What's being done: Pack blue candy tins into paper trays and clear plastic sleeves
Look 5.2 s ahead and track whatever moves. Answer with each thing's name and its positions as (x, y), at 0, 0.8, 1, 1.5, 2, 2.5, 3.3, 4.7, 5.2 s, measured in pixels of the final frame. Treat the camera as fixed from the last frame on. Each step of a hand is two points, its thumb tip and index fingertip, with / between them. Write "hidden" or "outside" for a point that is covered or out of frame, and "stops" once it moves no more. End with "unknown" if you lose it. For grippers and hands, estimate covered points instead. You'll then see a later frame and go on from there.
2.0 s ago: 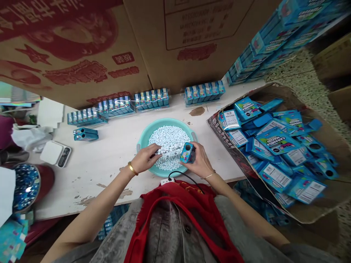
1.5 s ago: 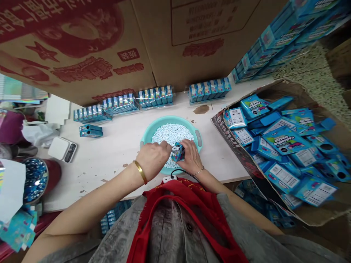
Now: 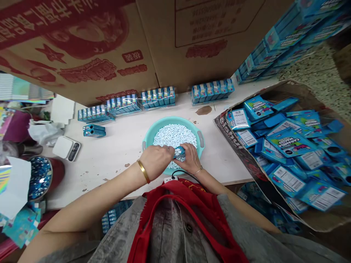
blue candy tin: (180, 153) (197, 146) (195, 141) (179, 146) (191, 142) (194, 138) (179, 147) (94, 142) (94, 142)
small metal scoop: (174, 153) (181, 150) (179, 153) (173, 150) (166, 137) (176, 152) (174, 146) hidden (115, 157)
teal basin of candies: (173, 144) (173, 144) (173, 144) (173, 144) (173, 144) (173, 144) (173, 144) (173, 144) (137, 155)
cardboard box of blue tins: (291, 153) (291, 153) (291, 153) (291, 153) (291, 153) (291, 153) (291, 153) (291, 153) (280, 150)
left hand: (167, 155)/(168, 155) (176, 154)/(179, 150) (173, 155)/(175, 151) (164, 153)/(167, 150) (159, 139)/(162, 138) (173, 157)/(176, 153) (168, 148)/(166, 150) unknown
right hand: (174, 158)/(179, 145) (194, 149)/(199, 141) (194, 146)/(199, 139) (185, 153)/(181, 145) (193, 146)/(192, 139) (193, 144)/(195, 136) (183, 152)/(180, 145) (180, 139)/(189, 131) (224, 145)/(225, 147)

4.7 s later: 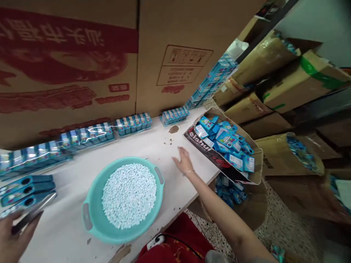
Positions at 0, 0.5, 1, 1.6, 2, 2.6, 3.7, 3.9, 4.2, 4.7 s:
blue candy tin: (225, 140) (225, 140) (225, 140) (182, 167) (189, 230) (143, 211) (121, 222) (121, 220) (135, 197) (139, 191)
small metal scoop: hidden (93, 215) (73, 237) outside (77, 249) (103, 227) (90, 262) outside (95, 223) (113, 244)
teal basin of candies: (126, 199) (129, 195) (116, 209) (98, 229) (102, 233) stops
cardboard box of blue tins: (225, 145) (230, 147) (201, 175) (203, 182) stops
right hand: (173, 158)/(178, 149) (204, 152)/(204, 154) (169, 191)/(169, 191) (189, 184)/(196, 178) outside/(196, 244) (134, 222)/(133, 219) (118, 251)/(109, 242) (119, 246)/(111, 238) (127, 230)/(126, 217) (130, 224)/(131, 210)

